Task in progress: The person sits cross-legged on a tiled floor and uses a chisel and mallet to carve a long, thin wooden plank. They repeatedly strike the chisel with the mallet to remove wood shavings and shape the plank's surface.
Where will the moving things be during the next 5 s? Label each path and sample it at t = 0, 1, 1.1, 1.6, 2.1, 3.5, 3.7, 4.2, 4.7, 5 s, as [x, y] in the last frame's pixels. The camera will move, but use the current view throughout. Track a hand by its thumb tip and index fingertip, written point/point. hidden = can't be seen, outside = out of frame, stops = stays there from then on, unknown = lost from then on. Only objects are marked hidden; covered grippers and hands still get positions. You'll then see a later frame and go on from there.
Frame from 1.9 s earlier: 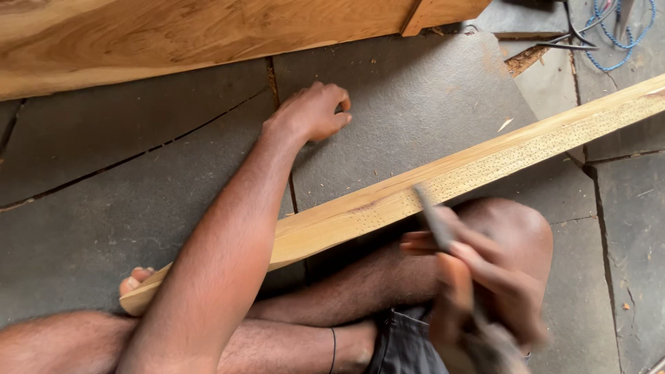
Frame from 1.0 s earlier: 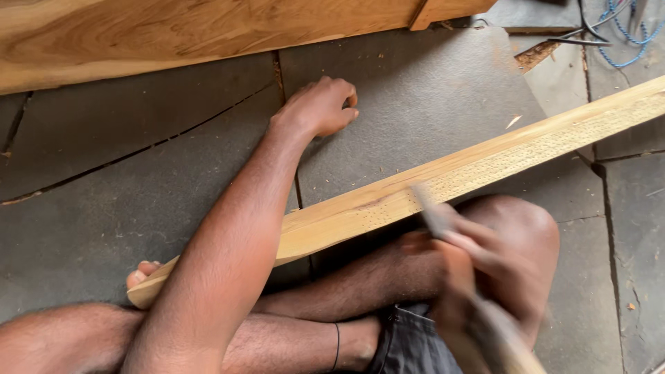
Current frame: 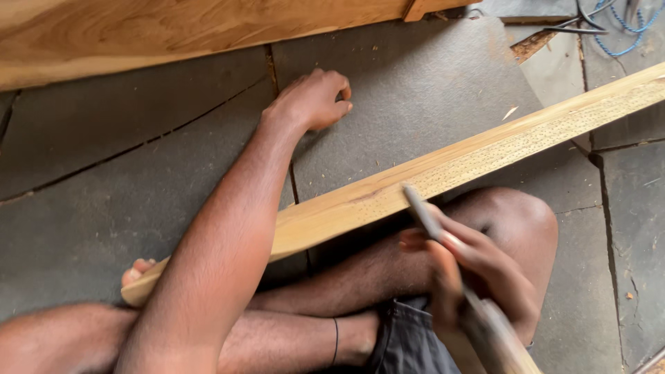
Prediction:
wooden-handled chisel: [478, 315] [462, 307] [463, 304] [530, 343] [483, 321] [497, 287] [472, 284] [473, 287] [527, 344] [477, 306]
right hand: [444, 253]/[450, 241] [422, 240]/[425, 237] [428, 242]/[430, 237] [523, 287]/[516, 244] [436, 245]/[444, 239] [446, 217]/[457, 214] [441, 221]/[452, 219] [434, 219]/[441, 216] [467, 253]/[473, 247] [443, 246]/[449, 242]

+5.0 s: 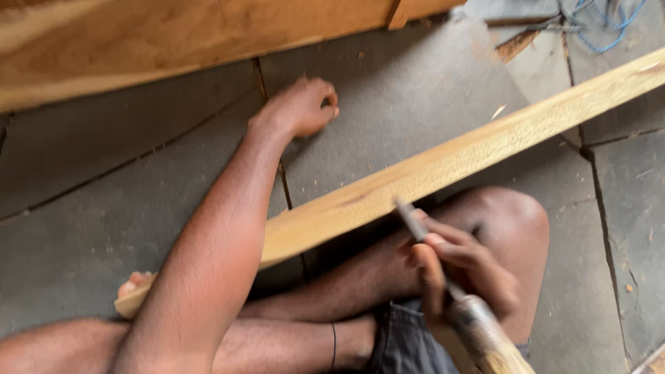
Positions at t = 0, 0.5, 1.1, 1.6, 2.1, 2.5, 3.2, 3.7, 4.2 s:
wooden-handled chisel: [465, 309] [512, 336] [466, 291] [484, 303] [501, 307] [497, 297] [517, 324] [510, 345] [504, 333]
long thin wooden plank: [401, 185] [401, 185] [401, 185] [401, 185] [401, 185] [401, 185] [401, 185] [401, 185] [427, 189]
left hand: [335, 115]/[331, 107] [334, 114]/[331, 109] [336, 113]/[332, 106] [337, 112]/[333, 98] [337, 113]/[334, 102] [335, 114]/[332, 104] [333, 115]/[331, 106] [350, 108]/[349, 94] [408, 220]/[413, 163]
right hand: [432, 250]/[437, 246] [470, 263]/[481, 253] [427, 227]/[439, 224] [442, 233]/[454, 231] [445, 222]/[455, 221] [445, 221]/[455, 220] [479, 246]/[480, 241] [489, 283]/[496, 280] [497, 276]/[503, 282]

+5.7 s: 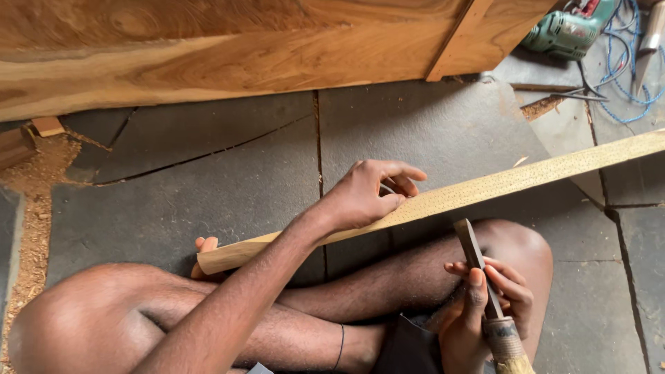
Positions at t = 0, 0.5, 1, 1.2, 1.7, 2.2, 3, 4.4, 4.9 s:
wooden-handled chisel: [499, 325] [494, 324] [493, 324] [494, 324] [495, 328] [574, 270] [439, 327] [474, 343] [474, 316]
long thin wooden plank: [434, 202] [429, 199] [429, 200] [430, 199] [428, 200] [419, 203] [419, 213] [408, 212] [406, 213]
left hand: [401, 200]/[423, 177] [402, 199]/[428, 184] [406, 224]/[423, 178] [405, 224]/[425, 182] [410, 226]/[428, 186] [371, 250]/[381, 201] [359, 198]/[361, 171] [315, 260]/[319, 240] [317, 260]/[313, 245]
right hand: [479, 272]/[487, 277] [471, 271]/[482, 272] [470, 273]/[480, 273] [471, 273]/[478, 275] [473, 277]/[481, 280] [554, 240]/[514, 252] [408, 276]/[412, 277] [430, 267]/[423, 260] [444, 282]/[435, 266]

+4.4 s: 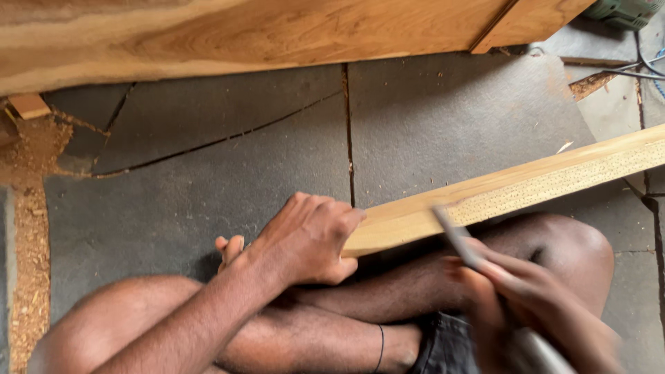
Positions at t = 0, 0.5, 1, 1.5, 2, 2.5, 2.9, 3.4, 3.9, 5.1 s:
wooden-handled chisel: [525, 343] [533, 319] [476, 319] [479, 312] [510, 314] outside [560, 370] [484, 319] [481, 316] [500, 321]
left hand: [343, 251]/[346, 229] [346, 251]/[341, 235] [349, 251]/[340, 238] [345, 250]/[333, 237] [344, 251]/[335, 236] [347, 248]/[334, 233] [349, 249]/[337, 228] stops
right hand: [473, 260]/[463, 252] [495, 280]/[485, 262] [442, 264]/[451, 256] [439, 255]/[450, 252] [482, 278]/[493, 265] [483, 281]/[498, 267] [472, 278]/[483, 271] [459, 269]/[468, 259] [447, 258]/[457, 252] [462, 265]/[473, 262]

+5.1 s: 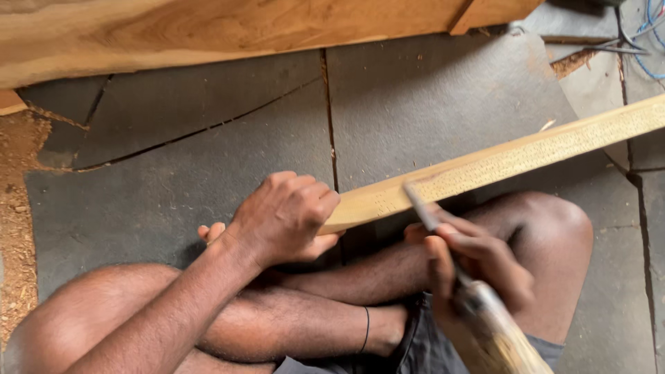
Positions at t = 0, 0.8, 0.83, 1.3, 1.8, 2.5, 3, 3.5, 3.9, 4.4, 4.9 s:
wooden-handled chisel: [473, 297] [489, 291] [503, 309] [534, 331] [468, 285] [529, 348] [464, 287] [480, 290] [497, 295] [529, 319] [530, 331]
right hand: [437, 245]/[447, 241] [452, 231]/[463, 226] [467, 236]/[478, 230] [434, 223]/[445, 220] [436, 236]/[447, 227] [462, 260]/[476, 247] [443, 241]/[454, 232] [449, 234]/[460, 232] [463, 232]/[475, 227] [480, 235]/[495, 223] [460, 228]/[472, 220]

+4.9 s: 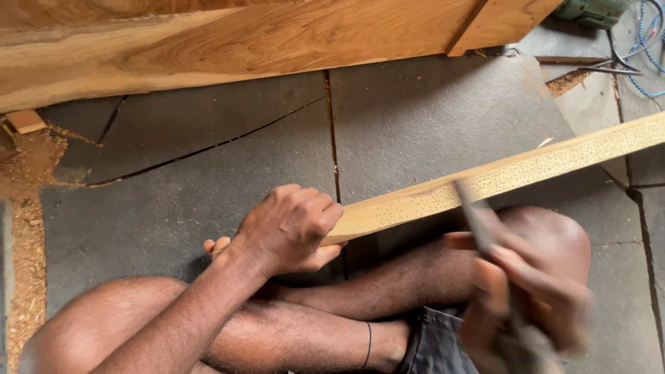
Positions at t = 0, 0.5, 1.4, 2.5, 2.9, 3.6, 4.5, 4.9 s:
wooden-handled chisel: [523, 341] [465, 284] [480, 281] [478, 301] [474, 285] [522, 335] [457, 298] [459, 294]
right hand: [454, 241]/[466, 234] [437, 235]/[447, 232] [438, 229]/[447, 224] [456, 251]/[467, 245] [444, 240]/[453, 235] [475, 252]/[470, 234] [426, 245]/[433, 238] [430, 244]/[439, 233]

